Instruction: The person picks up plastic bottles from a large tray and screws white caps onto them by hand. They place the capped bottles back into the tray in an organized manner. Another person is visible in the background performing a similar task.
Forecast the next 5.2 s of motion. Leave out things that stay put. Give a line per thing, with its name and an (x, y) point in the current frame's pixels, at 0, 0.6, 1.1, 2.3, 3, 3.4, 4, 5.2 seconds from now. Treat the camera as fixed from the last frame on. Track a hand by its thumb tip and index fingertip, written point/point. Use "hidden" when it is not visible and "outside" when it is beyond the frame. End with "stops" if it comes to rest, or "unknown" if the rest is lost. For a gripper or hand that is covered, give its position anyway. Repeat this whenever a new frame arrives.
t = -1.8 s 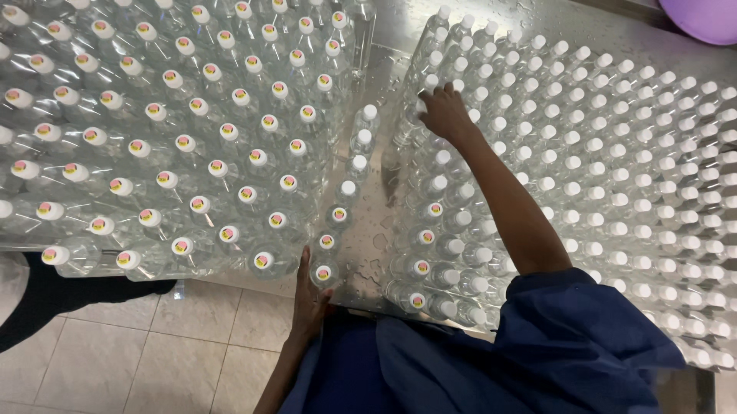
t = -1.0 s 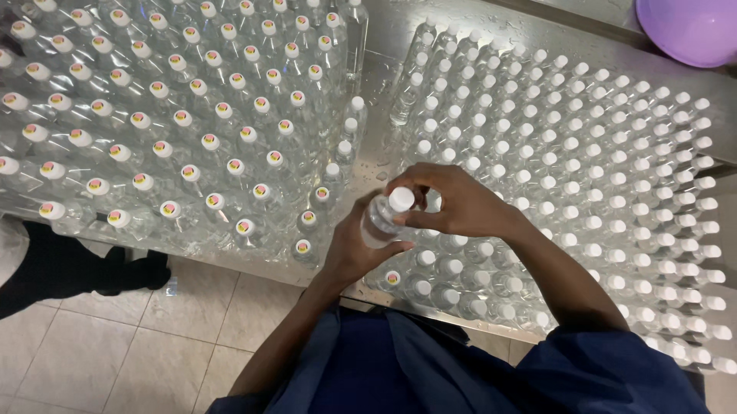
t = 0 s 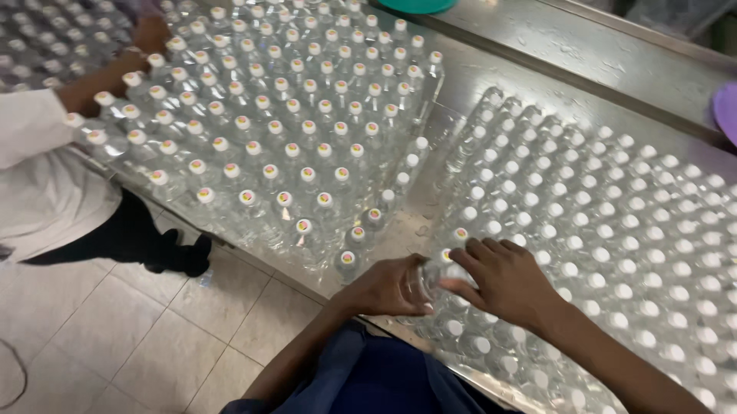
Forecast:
clear bottle with plain white cap: (424, 284) (435, 296) (412, 282) (468, 180) (431, 130) (433, 138) stops
clear bottle with plain white cap: hidden hidden hidden hidden hidden (473, 139) (456, 169) (449, 310)
left hand: (434, 315)/(431, 272) (436, 339)/(446, 287) (435, 303)/(441, 262) (461, 237)/(429, 170) (349, 244)/(344, 221) (354, 247)/(357, 228) (386, 258)/(384, 229) (462, 347)/(474, 298)
right hand: (443, 293)/(458, 270) (468, 307)/(472, 284) (477, 262)/(490, 293) (475, 154)/(482, 158) (421, 124)/(427, 122) (454, 132)/(458, 115) (462, 166)/(463, 154) (474, 331)/(495, 307)

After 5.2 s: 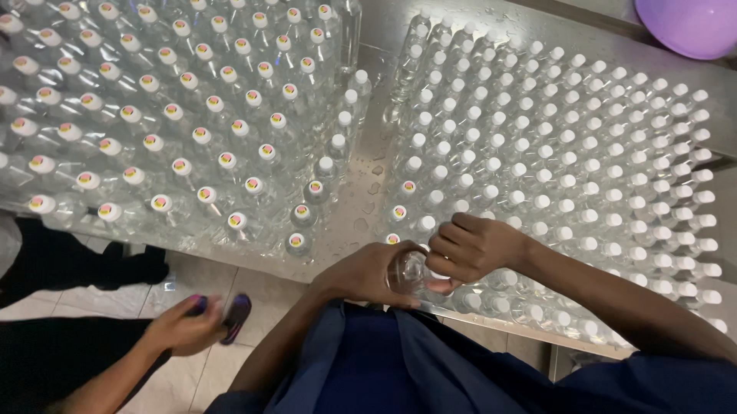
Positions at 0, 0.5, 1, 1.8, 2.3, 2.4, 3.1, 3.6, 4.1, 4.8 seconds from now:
clear bottle with plain white cap: (408, 271) (437, 306) (435, 325) (386, 220) (383, 57) (381, 58) (371, 73) stops
clear bottle with plain white cap: hidden hidden hidden hidden hidden hidden (409, 64) (398, 111) (398, 274) (430, 324)
left hand: (421, 312)/(426, 259) (448, 349)/(461, 291) (451, 377)/(457, 299) (415, 242)/(373, 195) (351, 258)/(326, 217) (347, 258)/(324, 219) (293, 240)/(325, 243) (359, 283)/(356, 256) (298, 210)/(347, 204) (444, 364)/(441, 297)
right hand: (430, 294)/(447, 264) (463, 324)/(482, 289) (477, 346)/(479, 306) (396, 218)/(387, 200) (381, 42)/(389, 32) (376, 42)/(383, 32) (392, 56)/(398, 42) (397, 109)/(401, 100) (418, 302)/(403, 257) (460, 337)/(469, 302)

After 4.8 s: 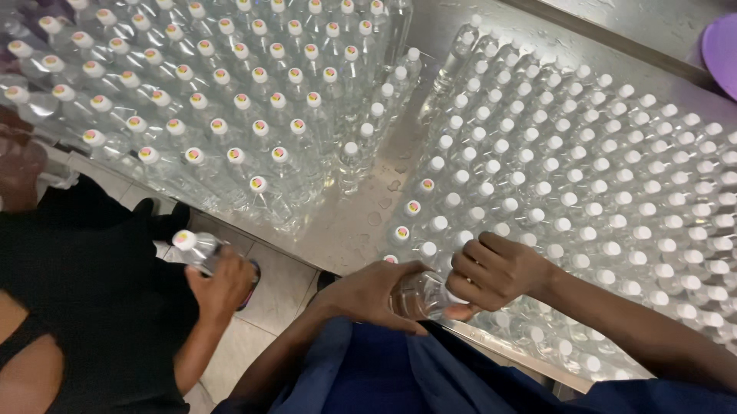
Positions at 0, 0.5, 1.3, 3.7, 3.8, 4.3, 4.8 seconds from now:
clear bottle with plain white cap: (419, 296) (412, 280) (405, 236) hidden hidden hidden hidden
clear bottle with plain white cap: hidden hidden hidden hidden (466, 45) (442, 238) (486, 352)
left hand: (425, 335)/(436, 275) (421, 319)/(428, 260) (406, 266)/(406, 230) (362, 257)/(375, 244) (367, 258)/(380, 249) (458, 317)/(417, 232) (487, 394)/(506, 336)
right hand: (445, 310)/(462, 281) (443, 289)/(458, 263) (429, 205)/(451, 230) unknown

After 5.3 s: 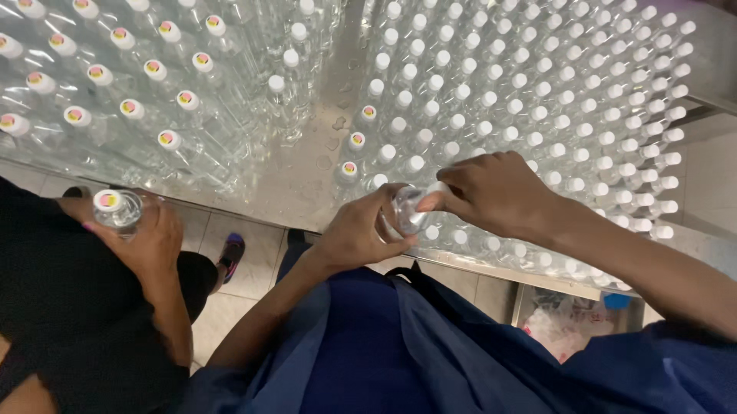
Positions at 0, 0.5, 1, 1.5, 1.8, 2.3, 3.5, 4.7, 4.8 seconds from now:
clear bottle with plain white cap: (404, 210) (392, 200) (372, 192) (362, 172) (352, 140) (317, 128) stops
clear bottle with stickered cap: (120, 212) (120, 212) (120, 212) (120, 212) (120, 212) (120, 212) (355, 169) (279, 213) (280, 205)
left hand: (419, 253)/(410, 203) (409, 245)/(408, 190) (392, 241)/(397, 185) (388, 214)/(386, 147) (378, 175)/(366, 109) (315, 204)/(269, 146) (369, 217)/(366, 170) (331, 217)/(304, 185) (324, 210)/(298, 182)
right hand: (423, 206)/(472, 206) (417, 195)/(438, 184) (417, 207)/(390, 149) (382, 181)/(399, 140) (363, 146)/(391, 109) (318, 124)/(323, 110) (374, 192)/(390, 173) (338, 178)/(337, 173) (339, 185)/(334, 174)

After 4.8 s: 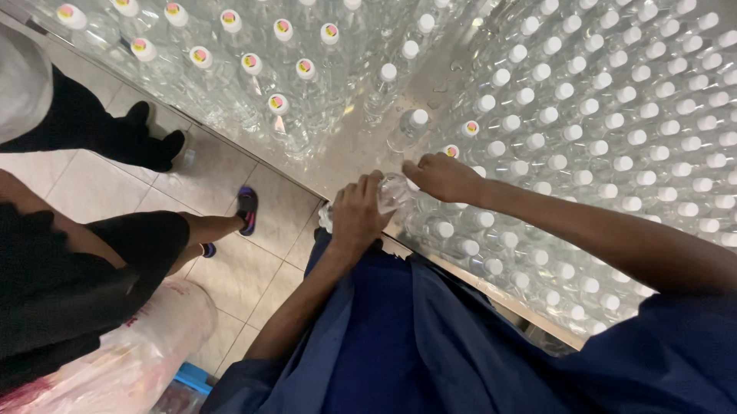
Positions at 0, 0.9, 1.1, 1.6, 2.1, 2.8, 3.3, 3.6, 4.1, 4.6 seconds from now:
clear bottle with stickered cap: (368, 202) (309, 164) (309, 164) (309, 164) hidden hidden hidden hidden hidden hidden
clear bottle with stickered cap: hidden (419, 193) (424, 201) (447, 203) (444, 216) (431, 247) (372, 213) (412, 221) (361, 184) (315, 160)
clear bottle with stickered cap: (446, 155) (446, 155) (446, 155) (446, 155) (446, 155) (446, 155) (446, 155) (446, 155) (442, 163) (438, 171)
left hand: (396, 212)/(382, 178) (354, 205)/(297, 189) (445, 246)/(425, 167) (448, 227)/(454, 183) (444, 239)/(455, 193) (431, 281)/(457, 224) (414, 213)/(415, 175) (426, 253)/(426, 203) (386, 192)/(359, 164) (349, 166)/(291, 153)
right hand: (420, 193)/(419, 181) (425, 208)/(424, 186) (434, 217)/(438, 192) (468, 188)/(508, 219) (464, 197)/(514, 232) (455, 274)/(475, 244) (446, 175)/(460, 207) (437, 217)/(453, 216) (413, 165)/(434, 158) (441, 178)/(443, 161)

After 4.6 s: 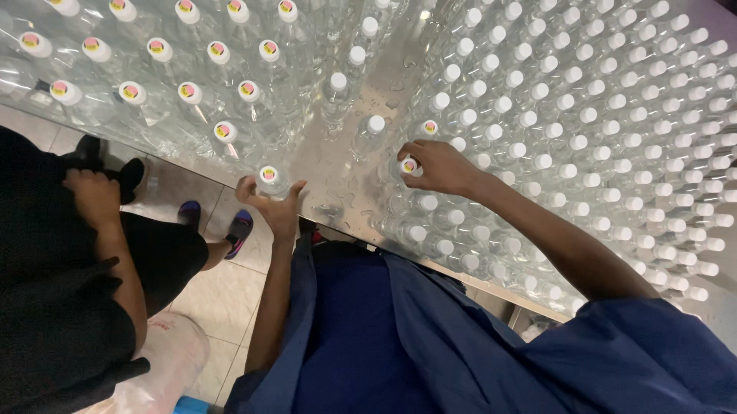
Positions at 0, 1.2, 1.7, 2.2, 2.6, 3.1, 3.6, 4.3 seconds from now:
clear bottle with stickered cap: (401, 175) (369, 168) (378, 179) (405, 200) (410, 218) (403, 236) (373, 269) (309, 198)
left hand: (310, 182)/(247, 177) (381, 190)/(363, 170) (398, 215)/(371, 165) (416, 235)/(412, 184) (426, 254)/(424, 208) (398, 277)/(417, 230) (378, 302)/(383, 287) (342, 202)/(308, 182)
right hand: (404, 183)/(405, 165) (437, 173)/(431, 170) (424, 191)/(420, 159) (425, 207)/(457, 205) (425, 219)/(454, 213) (414, 243)/(444, 232) (413, 292)/(430, 260) (409, 143)/(427, 127)

